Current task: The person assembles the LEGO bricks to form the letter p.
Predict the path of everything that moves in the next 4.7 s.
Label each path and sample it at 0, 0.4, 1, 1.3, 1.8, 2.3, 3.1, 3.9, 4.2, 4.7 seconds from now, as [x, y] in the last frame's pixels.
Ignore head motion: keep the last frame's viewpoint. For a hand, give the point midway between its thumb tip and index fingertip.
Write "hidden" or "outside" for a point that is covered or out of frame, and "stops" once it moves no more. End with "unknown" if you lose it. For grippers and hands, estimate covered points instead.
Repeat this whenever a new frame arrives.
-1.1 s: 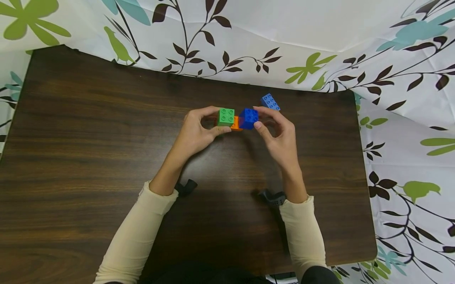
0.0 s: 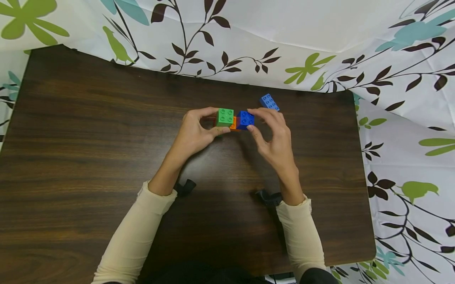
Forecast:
right hand: [247, 117] [248, 117] [267, 114] [274, 110] [276, 105] [273, 105] [272, 105] [272, 107] [272, 105] [270, 102]

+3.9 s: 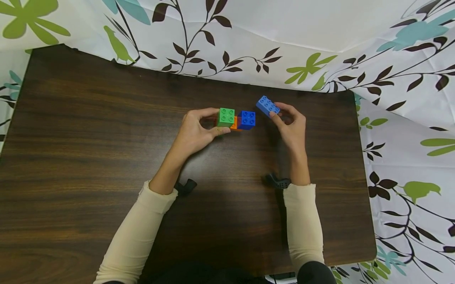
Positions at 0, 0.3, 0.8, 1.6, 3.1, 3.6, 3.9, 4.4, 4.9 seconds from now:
dark blue square brick: [247, 120] [247, 120] [247, 120] [247, 120] [247, 120] [247, 120] [247, 120] [250, 117] [243, 107]
light blue rectangular brick: [268, 106] [268, 104] [264, 103] [241, 111] [237, 114] [236, 114] [236, 114] [232, 110] [230, 94]
left hand: [225, 121] [225, 121] [225, 121] [226, 120] [226, 121] [226, 122] [225, 122] [217, 120] [212, 117]
right hand: [273, 107] [273, 104] [271, 102] [251, 110] [240, 114] [242, 114] [245, 117] [246, 117] [243, 109]

